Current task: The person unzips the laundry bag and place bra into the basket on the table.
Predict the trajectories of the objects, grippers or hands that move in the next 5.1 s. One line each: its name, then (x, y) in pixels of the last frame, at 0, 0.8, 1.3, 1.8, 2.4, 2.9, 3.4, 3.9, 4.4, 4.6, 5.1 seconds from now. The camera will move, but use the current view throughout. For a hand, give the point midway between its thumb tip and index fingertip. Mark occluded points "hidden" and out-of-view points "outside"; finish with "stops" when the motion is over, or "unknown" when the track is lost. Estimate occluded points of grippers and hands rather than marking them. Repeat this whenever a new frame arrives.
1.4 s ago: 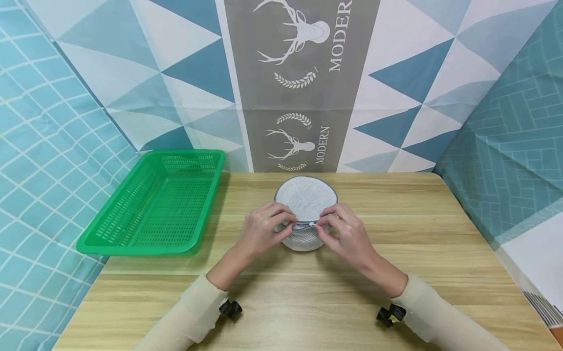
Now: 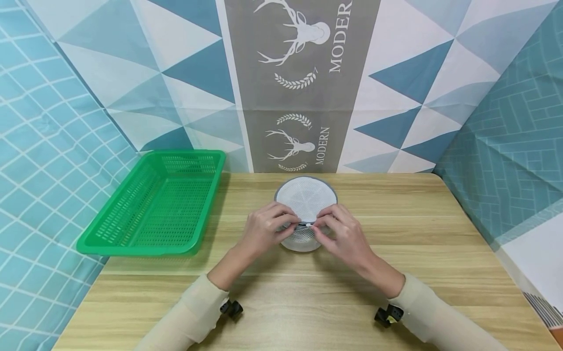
left hand: (292, 224) (287, 223) (290, 225) (290, 225) (280, 204) (273, 211) (274, 216) (275, 219) (275, 211) (274, 213) (278, 221)
right hand: (311, 230) (314, 230) (314, 230) (317, 228) (319, 226) (310, 234) (319, 226) (322, 222) (308, 231) (309, 232) (319, 224)

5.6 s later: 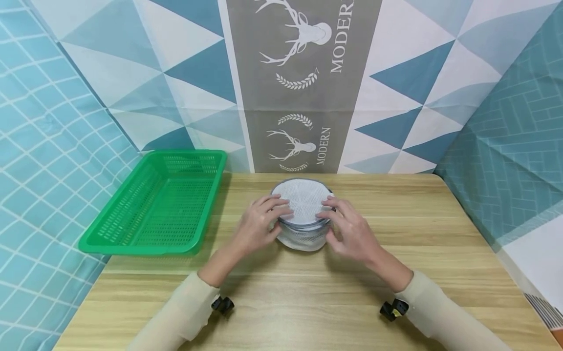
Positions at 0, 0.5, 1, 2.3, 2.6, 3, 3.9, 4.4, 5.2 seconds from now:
left hand: (280, 219) (278, 215) (283, 221) (275, 217) (279, 224) (275, 215) (280, 225) (277, 221) (265, 211)
right hand: (320, 223) (307, 229) (319, 226) (315, 228) (323, 224) (316, 230) (327, 225) (325, 226) (316, 232)

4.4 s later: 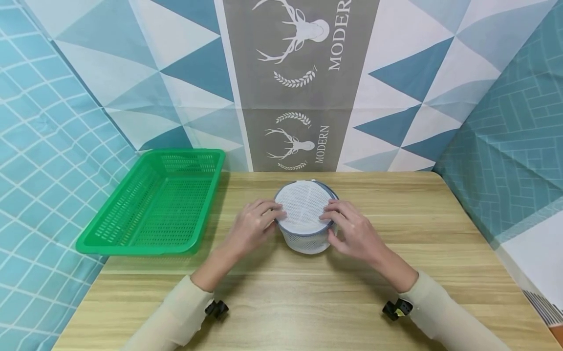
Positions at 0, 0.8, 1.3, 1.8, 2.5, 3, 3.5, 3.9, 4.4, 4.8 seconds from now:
left hand: (276, 220) (263, 210) (271, 212) (276, 213) (272, 213) (278, 219) stops
right hand: (324, 225) (315, 231) (314, 235) (315, 237) (324, 232) (324, 225) (326, 228) (326, 232) (329, 227) (329, 220)

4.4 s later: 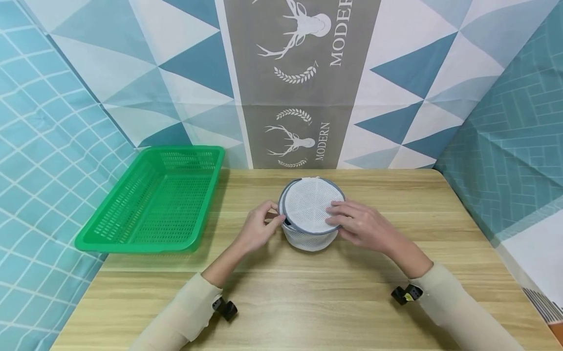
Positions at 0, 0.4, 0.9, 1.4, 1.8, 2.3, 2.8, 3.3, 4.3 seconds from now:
left hand: (278, 217) (276, 218) (276, 218) (277, 218) (277, 218) (277, 219) (276, 220) (275, 213) (286, 208)
right hand: (330, 225) (330, 218) (329, 190) (337, 153) (333, 146) (328, 152) (325, 169) (327, 165) (321, 204)

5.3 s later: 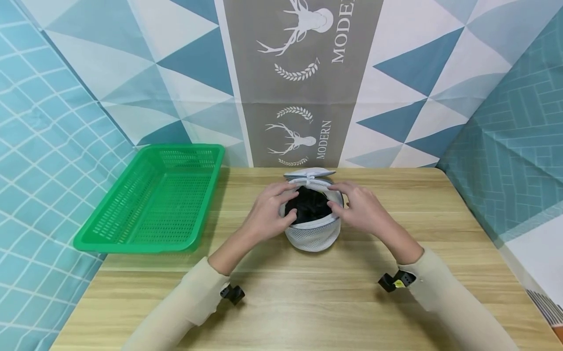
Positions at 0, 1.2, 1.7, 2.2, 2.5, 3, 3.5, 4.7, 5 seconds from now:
left hand: (293, 203) (299, 209) (299, 210) (301, 214) (300, 214) (294, 210) (282, 206) (296, 206) (299, 207)
right hand: (325, 196) (323, 210) (321, 210) (322, 209) (325, 206) (331, 201) (335, 199) (329, 202) (329, 203)

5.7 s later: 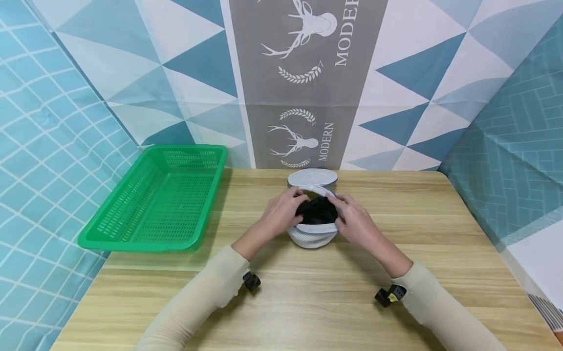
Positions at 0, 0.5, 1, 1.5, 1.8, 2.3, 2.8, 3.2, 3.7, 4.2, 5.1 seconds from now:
black bra: (317, 211) (319, 211) (313, 208) (309, 208) (311, 210) (315, 210) (313, 206) (309, 200) (294, 186) (289, 183) (274, 169)
left hand: (303, 209) (302, 211) (292, 204) (287, 205) (292, 205) (293, 208) (292, 204) (288, 200) (273, 186) (268, 184) (251, 172)
right hand: (329, 206) (332, 206) (338, 204) (332, 204) (329, 208) (328, 218) stops

